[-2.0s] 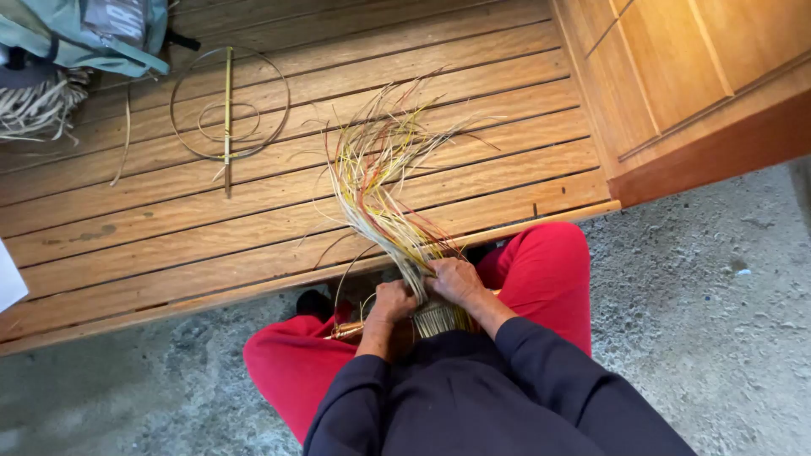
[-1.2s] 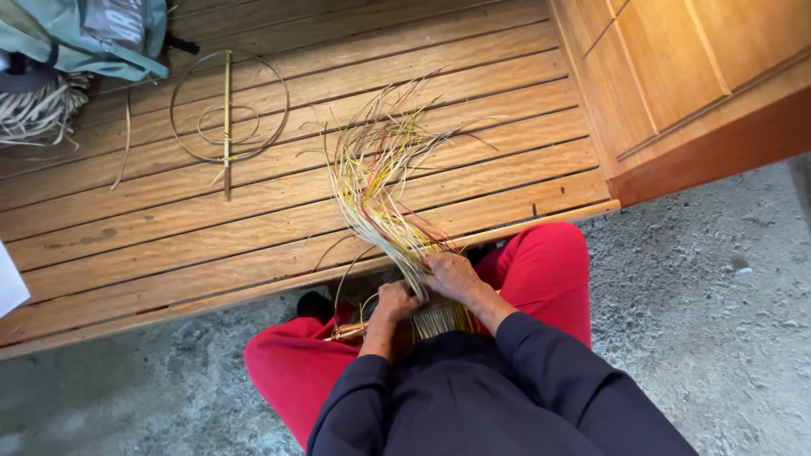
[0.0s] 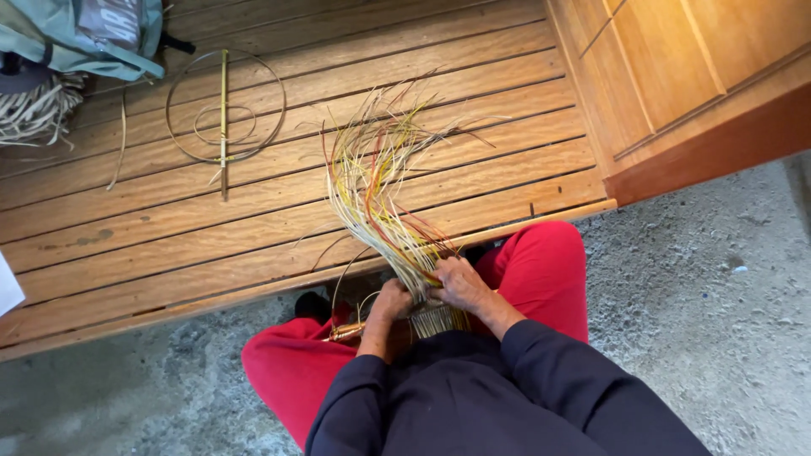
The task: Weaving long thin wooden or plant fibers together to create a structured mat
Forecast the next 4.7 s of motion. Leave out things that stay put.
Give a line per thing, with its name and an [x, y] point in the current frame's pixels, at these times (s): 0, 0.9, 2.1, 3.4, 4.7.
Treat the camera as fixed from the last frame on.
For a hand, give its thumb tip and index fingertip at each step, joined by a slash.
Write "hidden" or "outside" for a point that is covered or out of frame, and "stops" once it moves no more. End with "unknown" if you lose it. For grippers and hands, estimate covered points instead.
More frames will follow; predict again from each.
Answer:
left hand: [415, 298]/[409, 298] [423, 292]/[420, 293] [432, 293]/[423, 293] [426, 289]/[427, 289] [438, 295]/[429, 292]
right hand: [424, 293]/[436, 283] [443, 296]/[447, 289] [432, 282]/[439, 275] [438, 285]/[446, 278] [439, 277]/[445, 269]

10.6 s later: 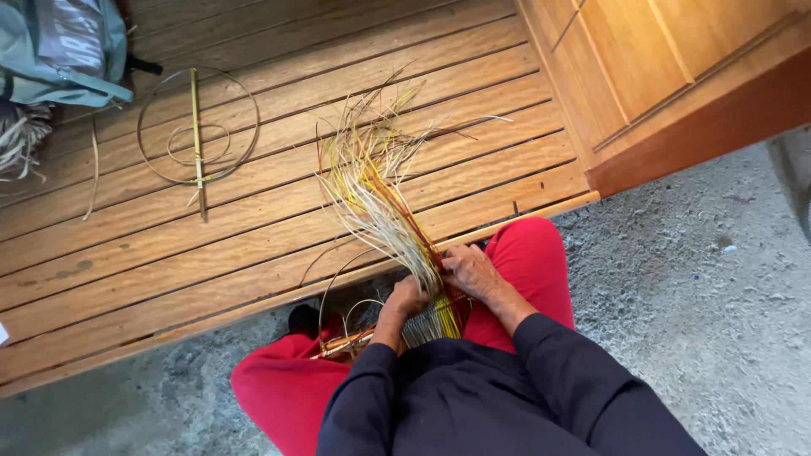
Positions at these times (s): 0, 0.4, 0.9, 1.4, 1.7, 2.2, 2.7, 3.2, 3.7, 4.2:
left hand: [434, 291]/[428, 284] [435, 292]/[432, 285] [445, 287]/[426, 290] [442, 281]/[437, 280] [446, 286]/[427, 281] [430, 278]/[429, 280] [441, 289]/[430, 282] [434, 288]/[434, 283] [442, 286]/[436, 283] [445, 287]/[446, 277]

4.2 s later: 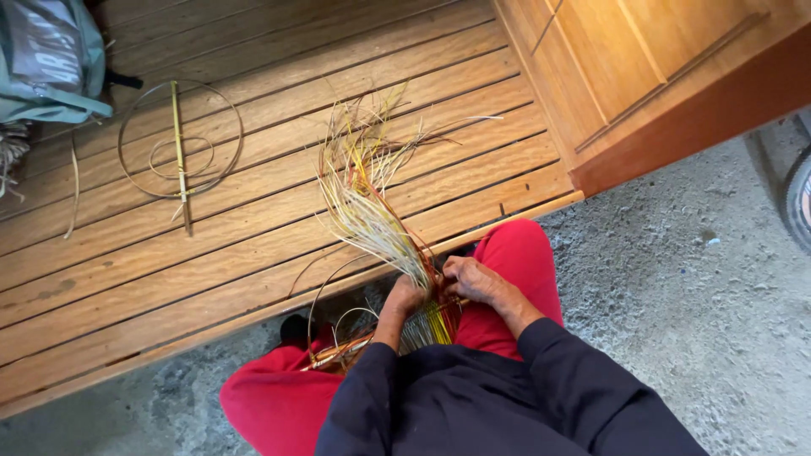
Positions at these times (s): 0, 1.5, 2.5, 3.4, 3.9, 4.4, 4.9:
partly woven fiber mat on a stick-and-hoop frame: [417, 263] [414, 261] [403, 262] [422, 265] [432, 277] [429, 294] [429, 304]
left hand: [436, 291]/[436, 281] [428, 276]/[421, 280] [419, 271]/[406, 265] [429, 273]/[430, 261] [399, 243]/[386, 232] [377, 232]/[364, 205] [337, 224]/[324, 209]
right hand: [442, 293]/[440, 282] [444, 285]/[446, 279] [401, 291]/[426, 285] [426, 308]/[427, 298] [455, 347]/[451, 336] [510, 375]/[490, 367] [558, 413]/[551, 413]

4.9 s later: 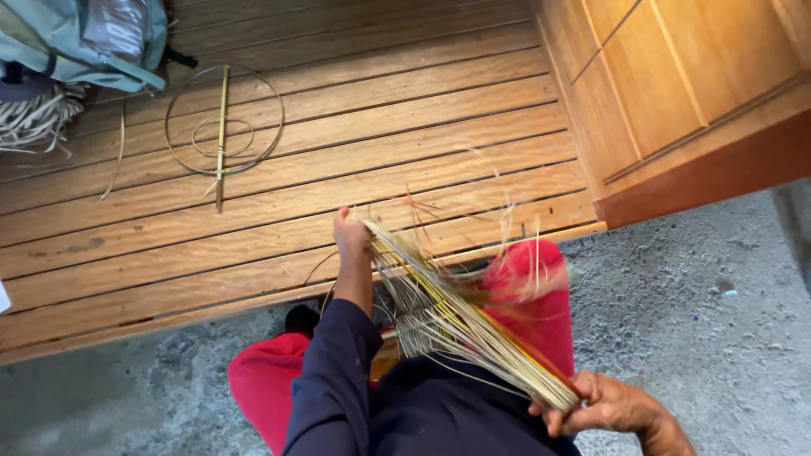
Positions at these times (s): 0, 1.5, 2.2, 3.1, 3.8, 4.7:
partly woven fiber mat on a stick-and-hoop frame: [444, 310] [422, 286] [424, 291] [421, 291] [418, 290] [403, 280]
left hand: [360, 223]/[350, 208] [405, 318]/[399, 313] [400, 309]/[396, 302] [393, 315]/[395, 317] [389, 318]/[394, 320] [381, 311]/[381, 311]
right hand: [564, 435]/[558, 433] [460, 286]/[467, 267] [455, 286]/[456, 269] [448, 289]/[450, 283] [442, 287]/[446, 282] [439, 272]/[435, 270]

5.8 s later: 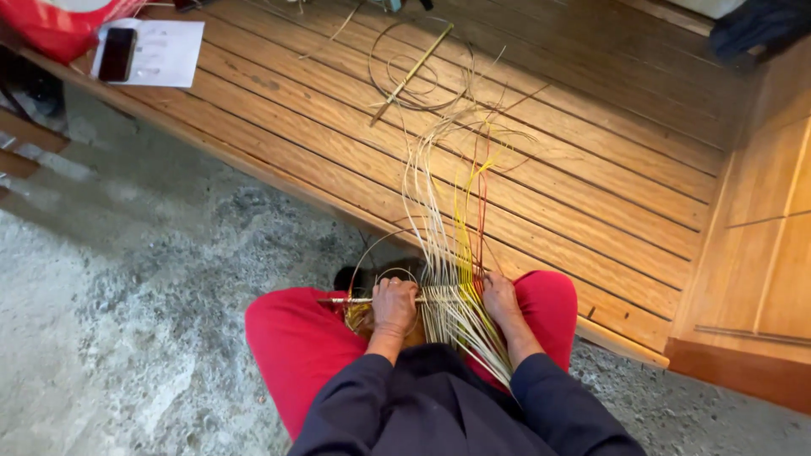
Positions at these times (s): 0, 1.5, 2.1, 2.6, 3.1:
left hand: [416, 291]/[414, 289] [387, 288]/[384, 289] [272, 278]/[267, 282] [231, 268]/[233, 270] [293, 347]/[274, 328]

